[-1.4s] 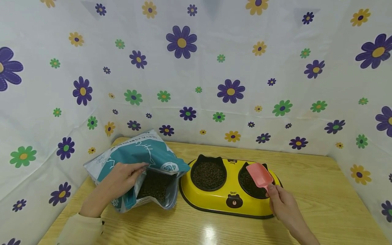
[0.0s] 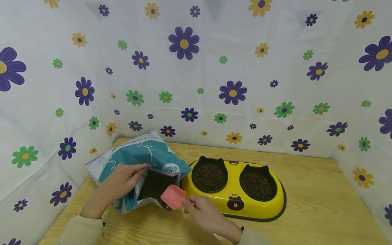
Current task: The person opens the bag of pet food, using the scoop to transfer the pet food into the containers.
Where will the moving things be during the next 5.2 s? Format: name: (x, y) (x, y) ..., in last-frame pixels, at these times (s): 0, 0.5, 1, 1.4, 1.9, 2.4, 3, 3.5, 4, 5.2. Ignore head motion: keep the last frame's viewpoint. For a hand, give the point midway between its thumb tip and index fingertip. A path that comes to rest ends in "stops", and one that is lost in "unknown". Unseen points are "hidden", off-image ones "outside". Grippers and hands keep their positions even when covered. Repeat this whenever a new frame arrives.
pink plastic scoop: (175, 198) (168, 198) (164, 196) (161, 195) (160, 191) (163, 192) (172, 188) (202, 180) (244, 179) (265, 182)
right hand: (178, 201) (172, 196) (164, 196) (162, 196) (163, 195) (167, 198) (177, 196) (203, 189) (240, 187) (260, 193)

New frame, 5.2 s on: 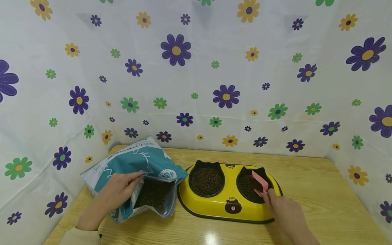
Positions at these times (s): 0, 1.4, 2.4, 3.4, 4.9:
teal and white pet food bag: (137, 178) (137, 178) (137, 178) (136, 177) (130, 169)
pink plastic scoop: (261, 184) (294, 186) (305, 203) stops
left hand: (142, 172) (142, 173) (142, 172) (134, 208) (89, 174)
right hand: (256, 195) (286, 190) (294, 212) (266, 201) (166, 138)

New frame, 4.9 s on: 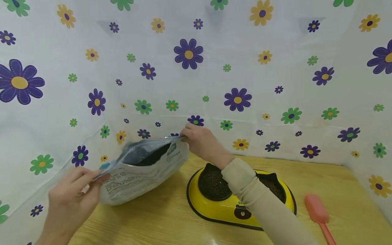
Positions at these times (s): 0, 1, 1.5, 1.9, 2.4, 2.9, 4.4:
teal and white pet food bag: (142, 169) (130, 166) (134, 170) (134, 169) (134, 169) (133, 169) hidden
left hand: (105, 172) (85, 144) (118, 137) (118, 136) (116, 134) (129, 134) unknown
right hand: (177, 140) (158, 123) (148, 128) (151, 128) (146, 128) (145, 131) unknown

